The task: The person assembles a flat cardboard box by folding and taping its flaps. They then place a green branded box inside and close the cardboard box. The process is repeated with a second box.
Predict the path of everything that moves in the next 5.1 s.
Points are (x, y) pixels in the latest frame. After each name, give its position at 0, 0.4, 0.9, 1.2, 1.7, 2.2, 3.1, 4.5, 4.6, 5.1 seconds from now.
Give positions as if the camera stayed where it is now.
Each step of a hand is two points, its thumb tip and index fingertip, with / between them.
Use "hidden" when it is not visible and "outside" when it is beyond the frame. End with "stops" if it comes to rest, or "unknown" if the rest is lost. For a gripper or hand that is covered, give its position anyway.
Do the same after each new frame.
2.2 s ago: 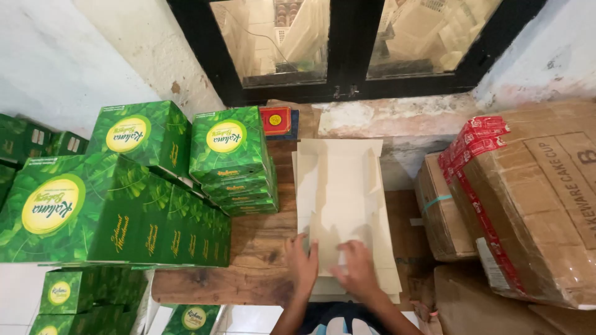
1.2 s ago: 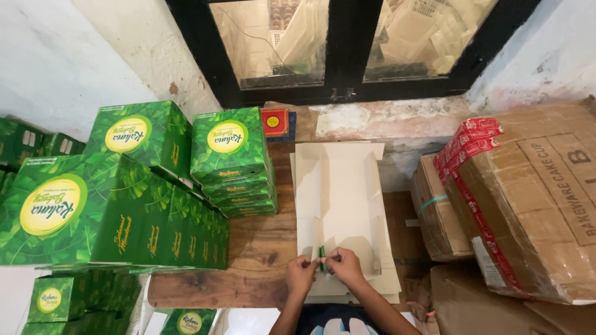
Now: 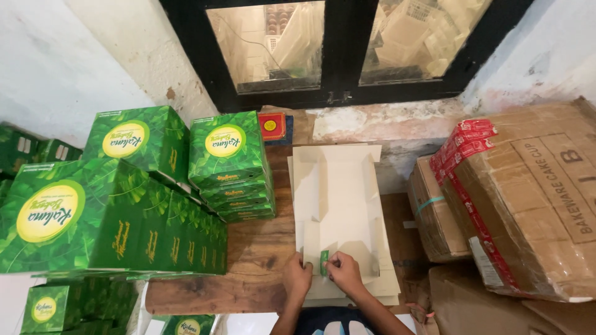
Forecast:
foldable bakery box blank, cream inside and green outside: (344, 209) (347, 210) (348, 208) (348, 208) (349, 207) (352, 208) (354, 209) stops
left hand: (307, 265)/(304, 265) (323, 264)/(315, 274) (319, 258)/(320, 266) (326, 261)/(327, 262) (327, 257)/(329, 262) (328, 257)/(326, 264) (332, 260)/(331, 264) (329, 264)/(327, 267) (330, 266)/(325, 271) (329, 263)/(327, 267)
right hand: (326, 265)/(329, 269) (326, 263)/(332, 268) (324, 265)/(326, 266) (327, 260)/(331, 265) (334, 259)/(334, 261) stops

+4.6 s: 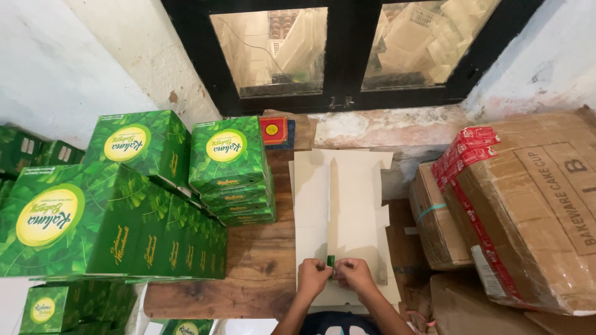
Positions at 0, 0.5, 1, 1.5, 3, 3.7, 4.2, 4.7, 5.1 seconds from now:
foldable bakery box blank, cream inside and green outside: (356, 216) (356, 216) (355, 216) (352, 219) (342, 235) (353, 242) (354, 243) (352, 239) (356, 236)
left hand: (328, 270)/(323, 275) (327, 268)/(325, 271) (331, 271)/(321, 268) (327, 277)/(323, 276) (314, 241)/(313, 231) (320, 231)/(319, 226) (319, 237)/(317, 234) (320, 237)/(316, 233) (325, 238)/(320, 231)
right hand: (339, 269)/(335, 267) (335, 266)/(333, 267) (335, 266)/(337, 268) (333, 274)/(329, 273) (325, 238)/(326, 243) (328, 234)/(331, 231) (324, 239)/(326, 235) (328, 243)/(326, 235) (333, 240)/(330, 239)

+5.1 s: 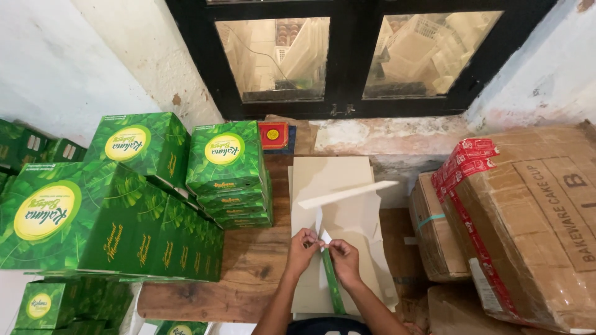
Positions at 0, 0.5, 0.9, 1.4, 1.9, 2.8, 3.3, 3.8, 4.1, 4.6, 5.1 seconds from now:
foldable bakery box blank, cream inside and green outside: (352, 244) (352, 243) (353, 245) (351, 249) (346, 252) stops
left hand: (321, 245)/(317, 238) (319, 244)/(316, 236) (321, 248)/(315, 244) (316, 250)/(311, 247) (315, 253)/(311, 248) (310, 255)/(308, 249) (307, 256)/(311, 245) (311, 257)/(309, 246) (309, 257)/(306, 250) (309, 263)/(310, 246) (314, 258)/(314, 248)
right hand: (329, 248)/(326, 246) (330, 249)/(326, 249) (329, 249)/(325, 249) (327, 254)/(323, 252) (324, 258)/(319, 251) (320, 258)/(317, 248) (321, 260)/(318, 253) (319, 258)/(315, 252) (319, 259)/(316, 249) (320, 260)/(317, 247) (324, 261)/(315, 246)

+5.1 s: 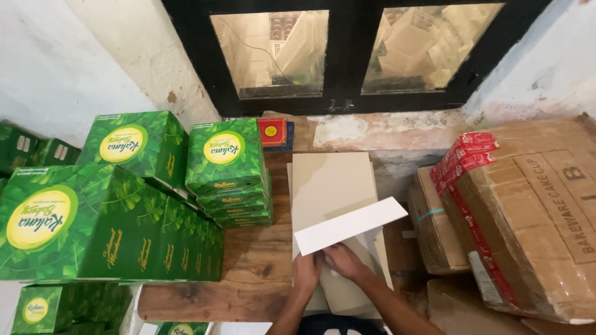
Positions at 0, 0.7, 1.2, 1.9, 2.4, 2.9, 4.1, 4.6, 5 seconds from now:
foldable bakery box blank, cream inside and green outside: (348, 251) (346, 250) (343, 255) (336, 251) (330, 252) (329, 252) (326, 251) (323, 241) (321, 238)
left hand: (317, 257)/(316, 246) (316, 255)/(315, 240) (308, 246)/(309, 240) (344, 255)/(338, 241) (371, 235)/(354, 222) (351, 230)/(345, 225) (350, 239)/(348, 236) (343, 218)/(342, 218) (344, 217)/(344, 212)
right hand: (326, 259)/(317, 244) (324, 249)/(321, 247) (330, 251)/(327, 245) (355, 240)/(373, 218) (354, 245)/(357, 235) (353, 257)/(365, 231) (358, 254)/(360, 251) (348, 255)/(348, 251) (343, 253)/(345, 249)

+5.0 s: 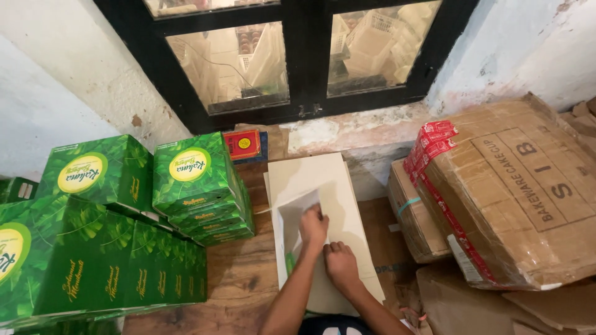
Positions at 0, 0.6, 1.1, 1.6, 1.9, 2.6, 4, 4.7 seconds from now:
foldable bakery box blank, cream inside and green outside: (304, 242) (313, 255) (307, 247) stops
left hand: (324, 218)/(323, 214) (338, 244)/(333, 236) (327, 252)/(328, 234) (320, 246)/(306, 224) (322, 244)/(323, 243) (325, 244)/(323, 240) (328, 249)/(326, 246) (329, 249)/(326, 244)
right hand: (326, 254)/(328, 250) (339, 245)/(339, 244) (333, 246)/(331, 235) (336, 242)/(338, 242) (332, 241)/(335, 242) (332, 242)/(331, 240) (332, 247)/(338, 247) (333, 246)/(336, 246)

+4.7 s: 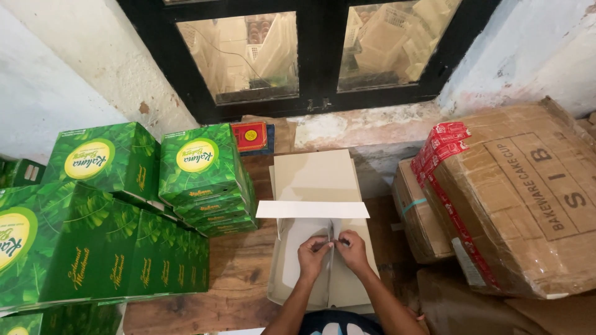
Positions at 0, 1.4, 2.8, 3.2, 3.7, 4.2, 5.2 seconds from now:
left hand: (331, 246)/(329, 241) (331, 243)/(325, 242) (331, 246)/(326, 237) (327, 247)/(323, 230) (348, 236)/(325, 216) (342, 223)/(327, 213) (327, 222)/(328, 223)
right hand: (336, 243)/(339, 243) (335, 244)/(333, 240) (337, 246)/(330, 239) (333, 244)/(351, 223) (333, 229)/(365, 203) (337, 231)/(339, 222) (334, 217)/(335, 215)

